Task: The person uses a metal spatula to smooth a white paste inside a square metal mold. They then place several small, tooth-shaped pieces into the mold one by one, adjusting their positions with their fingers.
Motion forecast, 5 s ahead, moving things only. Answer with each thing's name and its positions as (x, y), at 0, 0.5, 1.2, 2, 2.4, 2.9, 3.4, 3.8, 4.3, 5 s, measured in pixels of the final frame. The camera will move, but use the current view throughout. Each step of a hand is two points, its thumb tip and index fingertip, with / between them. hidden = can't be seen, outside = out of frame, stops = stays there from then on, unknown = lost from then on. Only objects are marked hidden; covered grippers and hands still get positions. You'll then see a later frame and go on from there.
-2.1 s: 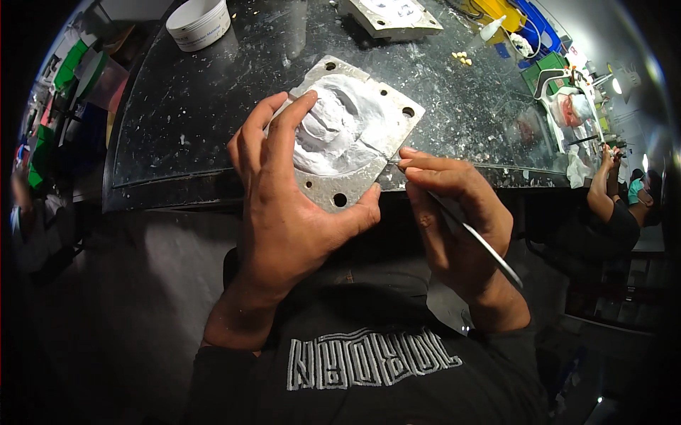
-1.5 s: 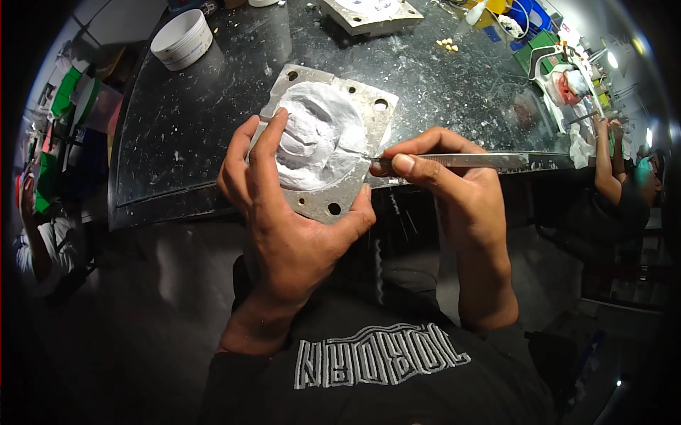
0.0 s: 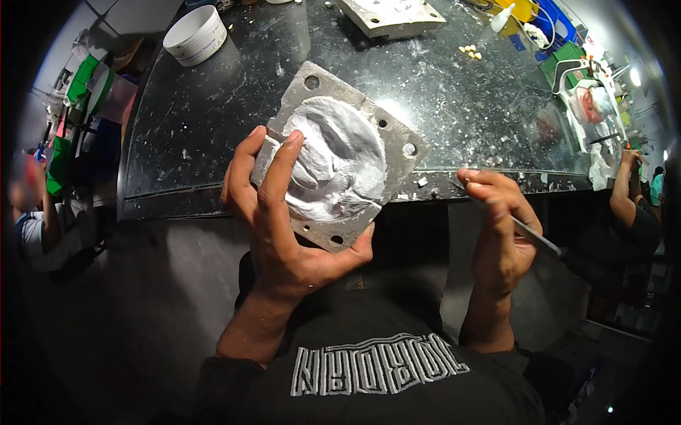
square metal mold with white plaster cavity: (337, 157) (349, 153) (359, 164) (314, 133) (253, 88) (257, 91) (257, 91) (264, 99) (356, 100) (361, 109)
metal spatula: (511, 218) (466, 299) (514, 171) hidden hidden (563, 162) hidden hidden hidden hidden
small white glue bottle with nozzle: (500, 19) (500, 19) (500, 19) (500, 19) (500, 19) (500, 19) (500, 19) (504, 12) (499, 125) (470, 137)
left hand: (350, 223)/(296, 135) (366, 221)/(282, 130) (369, 226)/(285, 137) (351, 183)/(279, 100) (319, 129)/(202, 85) (368, 301)/(374, 274) (321, 273)/(306, 247) (255, 162)/(240, 47) (332, 162)/(342, 32) (354, 344)/(427, 214)
right hand: (500, 197)/(473, 187) (429, 277)/(402, 255) (515, 168)/(513, 149) (541, 140)/(535, 149) (372, 33)/(392, 2) (332, 322)/(312, 295) (500, 34)/(517, 27) (497, 14)/(500, 10) (504, 134)/(486, 108) (495, 135)/(469, 110)

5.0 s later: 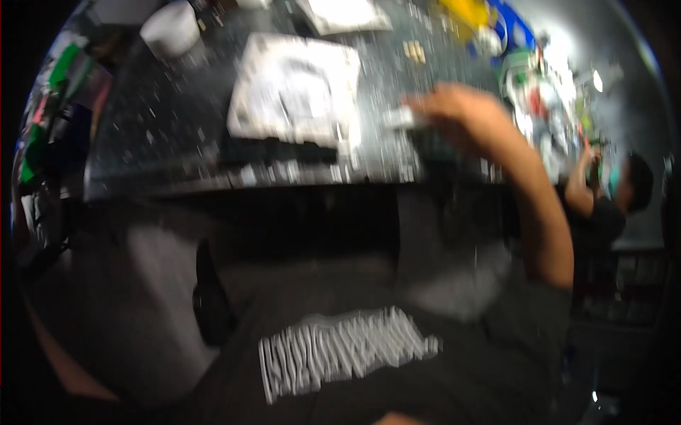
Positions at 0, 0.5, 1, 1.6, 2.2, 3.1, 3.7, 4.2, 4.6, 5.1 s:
small white glue bottle with nozzle: (404, 117) (413, 110) (416, 111) (441, 100) (444, 26) stops
left hand: (282, 291)/(329, 149) (289, 269)/(321, 175) (306, 236)/(323, 153) (313, 26)/outside (288, 38)/(279, 58) (301, 40)/(289, 51) outside (290, 8)/(294, 0) (290, 5)/outside (293, 11)/outside
right hand: (433, 118)/(406, 95) (436, 116)/(418, 97) (447, 116)/(418, 95) (448, 107)/(435, 83) (450, 31)/(468, 22) (437, 51)/(431, 53) (310, 4)/outside (313, 25)/outside stops

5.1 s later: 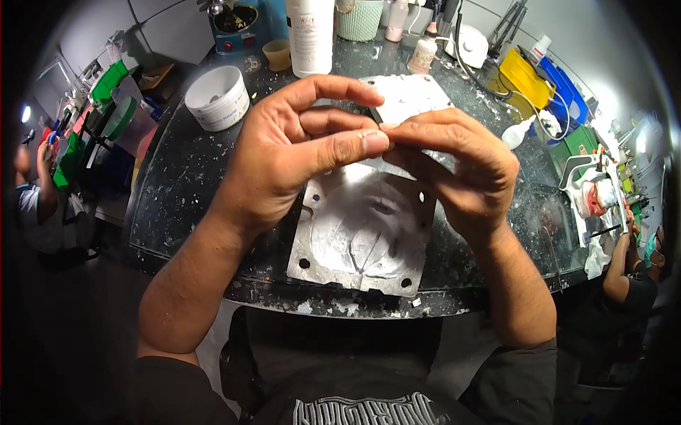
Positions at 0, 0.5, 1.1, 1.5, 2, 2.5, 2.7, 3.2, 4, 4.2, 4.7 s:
square metal mold with white plaster cavity: (362, 231) (357, 228) (349, 214) (353, 189) (356, 189) (356, 192) (356, 193) (360, 194) stops
small ivory artificial tooth: (385, 130) (403, 128) (376, 162) (370, 162) (377, 158) (373, 159) (373, 159) (377, 158) (376, 166) (376, 160) (381, 160)
left hand: (370, 142)/(373, 98) (348, 189)/(333, 166) (352, 139)/(316, 167) (345, 117)/(311, 142) (350, 119)/(316, 143) (354, 119)/(317, 145) (354, 120)/(316, 145) (354, 123)/(319, 147) stops
right hand: (393, 158)/(390, 130) (402, 138)/(404, 120) (387, 168)/(379, 150) (385, 168)/(382, 154) (393, 165)/(388, 150) (389, 162)/(394, 145) (390, 163)/(393, 148) (392, 152)/(394, 144) (392, 175)/(386, 165) (410, 150)/(410, 145) (402, 166)/(401, 153)

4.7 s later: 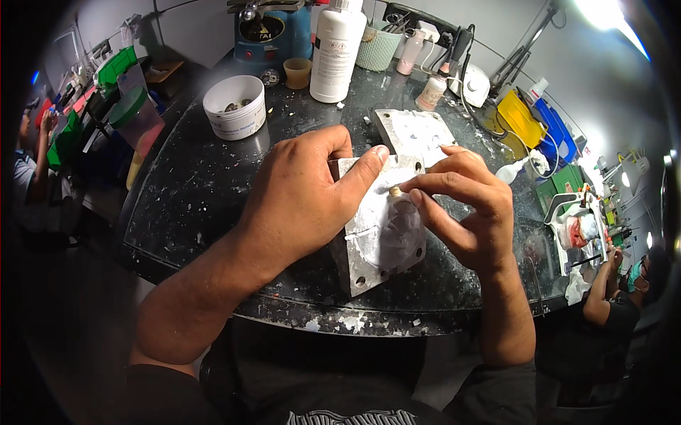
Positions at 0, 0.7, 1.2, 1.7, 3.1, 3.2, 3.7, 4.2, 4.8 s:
small ivory artificial tooth: (396, 191) (389, 199) (396, 187) hidden (487, 263) (484, 265) (453, 281) (452, 280) (467, 256)
left hand: (381, 157)/(341, 176) (377, 155)/(336, 174) (375, 154)/(330, 175) (370, 148)/(328, 169) (376, 148)/(358, 165) (378, 147)/(359, 165) (380, 146)/(359, 166) (382, 149)/(354, 168) (388, 152)/(354, 166)
right hand: (414, 199)/(415, 187) (417, 205)/(394, 196) (416, 187)/(417, 172) (531, 194)/(532, 185) (496, 260)/(486, 253) (491, 264)/(482, 257) (459, 285)/(461, 279) (458, 284)/(459, 281) (470, 264)/(472, 259)

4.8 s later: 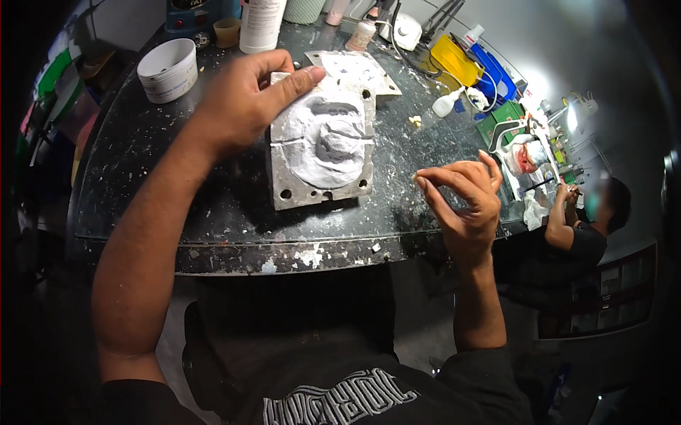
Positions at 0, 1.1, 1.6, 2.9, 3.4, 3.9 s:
square metal mold with white plaster cavity: (322, 140) (327, 140) (326, 142) (299, 154) (305, 155) (308, 155)
small ivory artificial tooth: (415, 176) (340, 112) (336, 110) (300, 124) (309, 125) (313, 125)
small ivory artificial tooth: hidden hidden hidden (410, 120) (419, 100) (413, 106)
left hand: (319, 77)/(286, 101) (324, 74)/(288, 100) (324, 74)/(289, 101) (276, 79)/(267, 114) (284, 81)/(273, 117) (291, 84)/(275, 118)
right hand: (420, 185)/(420, 177) (348, 117)/(356, 106) (342, 114)/(355, 102) (417, 121)/(416, 114) (426, 98)/(412, 93) (421, 106)/(412, 95)

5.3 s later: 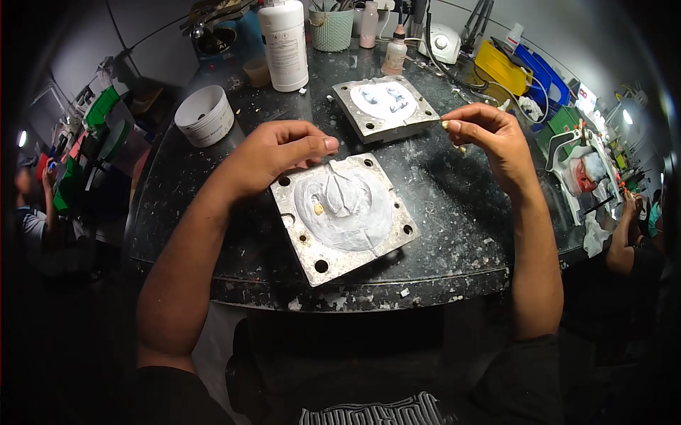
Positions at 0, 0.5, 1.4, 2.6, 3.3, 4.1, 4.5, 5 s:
square metal mold with white plaster cavity: (343, 214) (319, 222) (340, 170) (346, 165) (346, 171) (339, 183) stops
small ivory artificial tooth: (318, 209) (288, 236) (340, 192) (346, 190) (348, 194) hidden hidden hidden
small ivory artificial tooth: (445, 124) (429, 131) (478, 188) (447, 246) (402, 183) (336, 155) stops
left hand: (322, 143)/(328, 146) (313, 173)/(328, 161) (302, 110)/(303, 105) (310, 119)/(318, 102) (301, 124)/(310, 111) stops
right hand: (453, 125)/(447, 118) (439, 130)/(430, 126) (485, 188)/(480, 179) (451, 251)/(454, 246) (409, 194)/(414, 185) (345, 164)/(350, 147) (348, 160)/(358, 143) (340, 160)/(352, 138)

